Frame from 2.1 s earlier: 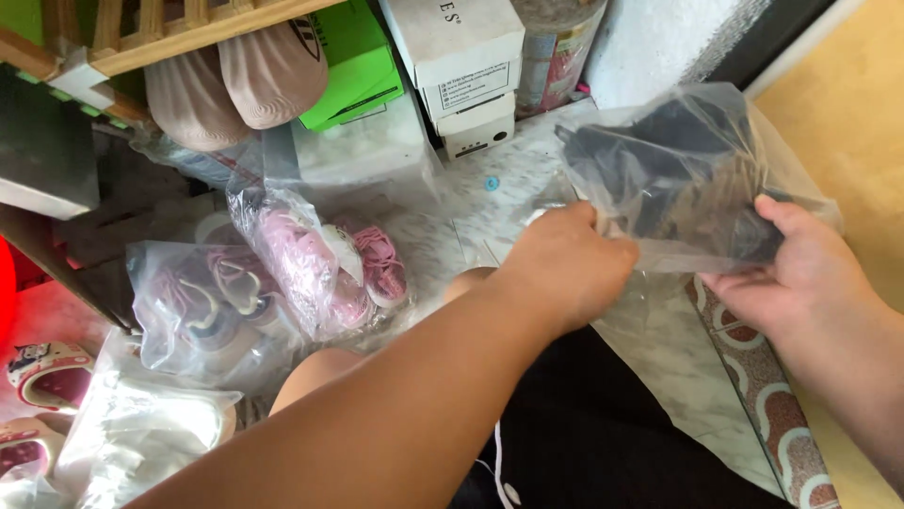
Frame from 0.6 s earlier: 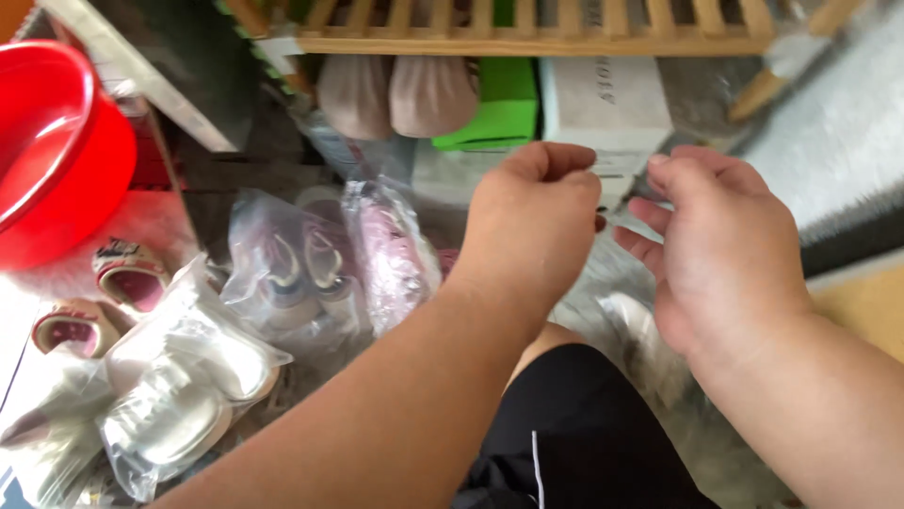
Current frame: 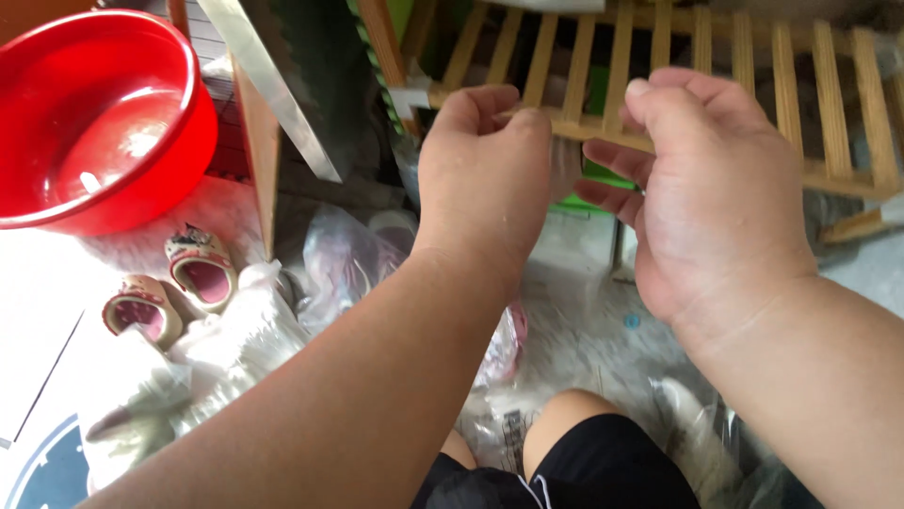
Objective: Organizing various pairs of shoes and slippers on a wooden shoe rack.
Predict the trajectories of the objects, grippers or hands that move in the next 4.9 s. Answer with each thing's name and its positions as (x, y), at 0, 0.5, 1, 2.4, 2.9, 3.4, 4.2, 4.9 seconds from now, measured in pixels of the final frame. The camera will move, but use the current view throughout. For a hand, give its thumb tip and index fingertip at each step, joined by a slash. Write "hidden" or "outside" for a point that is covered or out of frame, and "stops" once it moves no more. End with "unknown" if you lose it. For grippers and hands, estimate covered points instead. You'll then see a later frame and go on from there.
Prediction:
pink clogs in 'Thank you' plastic bag: hidden outside outside (522, 23) (510, 156) (553, 227) (836, 401) (801, 452)
left hand: (532, 114)/(517, 92) outside outside outside/(412, 27) (397, 154)/(398, 176) (477, 256)/(477, 272) (836, 455)/(789, 427) outside/(832, 506)
right hand: (645, 95)/(649, 82) outside outside (595, 74)/(578, 51) (599, 241)/(589, 221) (654, 312)/(645, 284) outside outside

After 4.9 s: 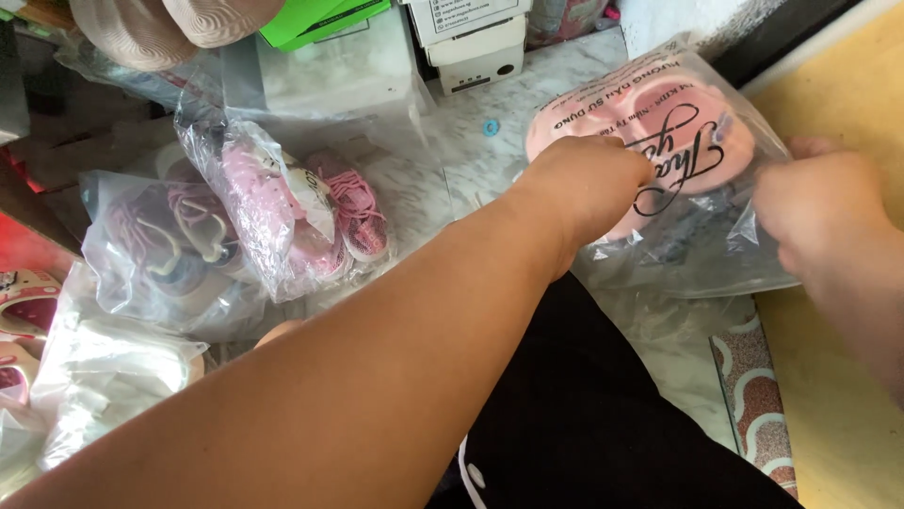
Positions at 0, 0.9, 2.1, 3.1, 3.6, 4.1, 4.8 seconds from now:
pink clogs in 'Thank you' plastic bag: (664, 163) (590, 124) stops
taupe ribbed slide with black stripes: (120, 28) (120, 28) (120, 28) outside outside outside outside
taupe ribbed slide with black stripes: (223, 17) (223, 17) (223, 17) outside outside outside outside
left hand: (635, 189)/(643, 190) (267, 98)/(292, 98) outside/(149, 9) outside outside/(191, 16) (191, 24)/(217, 66) outside/(196, 48)
right hand: (769, 185)/(784, 152) (335, 116)/(326, 72) outside outside outside outside outside

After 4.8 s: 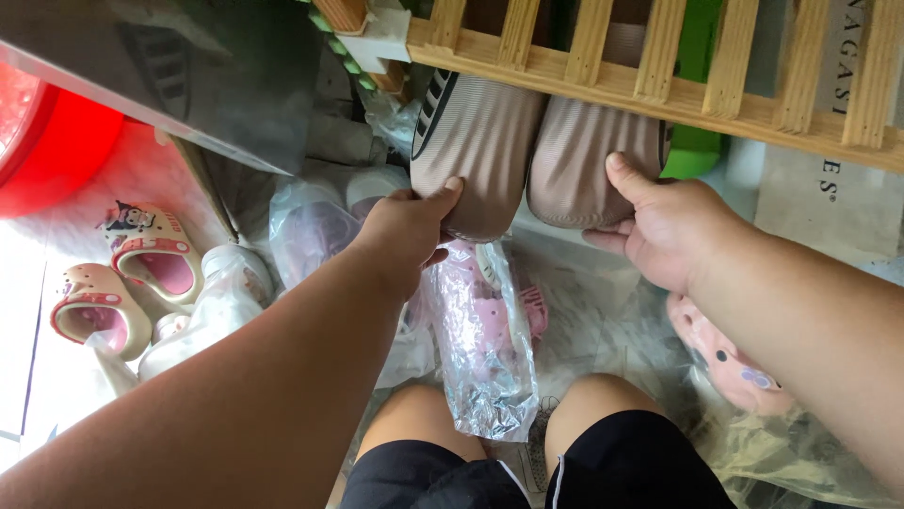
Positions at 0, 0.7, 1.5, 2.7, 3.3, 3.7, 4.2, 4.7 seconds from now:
taupe ribbed slide with black stripes: (476, 139) (469, 154) (493, 166) (485, 183) (463, 192) (367, 216) (131, 355) outside
taupe ribbed slide with black stripes: (593, 153) (598, 163) (619, 149) (647, 121) (615, 131) (516, 165) (251, 225) (91, 431)
left hand: (457, 180)/(445, 197) (449, 192)/(435, 220) (466, 227)/(463, 234) (463, 229)/(469, 246) (445, 236)/(455, 244) (370, 257)/(395, 258) (226, 362)/(262, 350) outside/(208, 487)
right hand: (615, 157)/(603, 162) (609, 168)/(628, 178) (622, 165)/(628, 169) (655, 155)/(702, 159) (625, 188)/(646, 182) (547, 202)/(557, 200) (295, 244)/(352, 198) (124, 449)/(188, 404)

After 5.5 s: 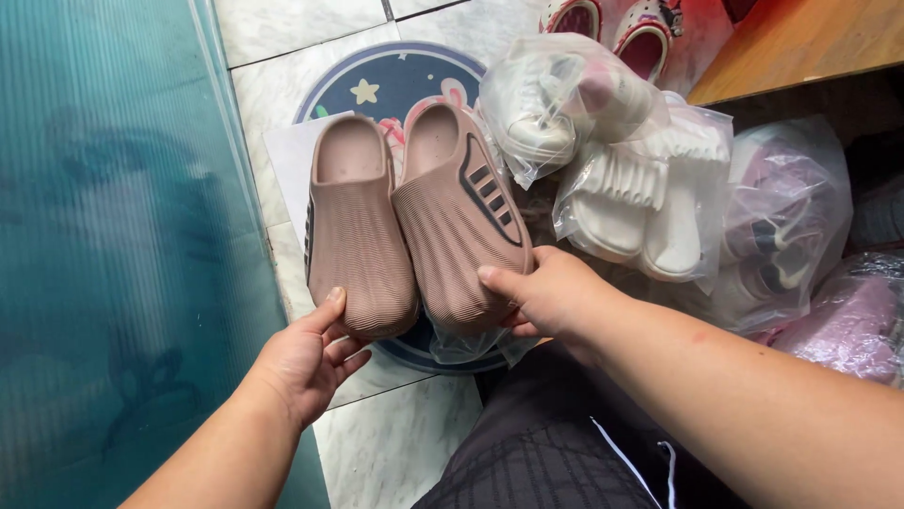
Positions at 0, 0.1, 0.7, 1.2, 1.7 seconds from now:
taupe ribbed slide with black stripes: (356, 226) (357, 235) (402, 249) (513, 315) (513, 315)
taupe ribbed slide with black stripes: (460, 215) (455, 215) (486, 248) (506, 251) (506, 251)
left hand: (338, 290)/(353, 305) (338, 296)/(353, 311) (424, 219)/(386, 198) (762, 254)/(727, 213) outside
right hand: (484, 272)/(494, 271) (485, 282)/(488, 274) (557, 266)/(563, 237) (846, 357)/(792, 310) outside

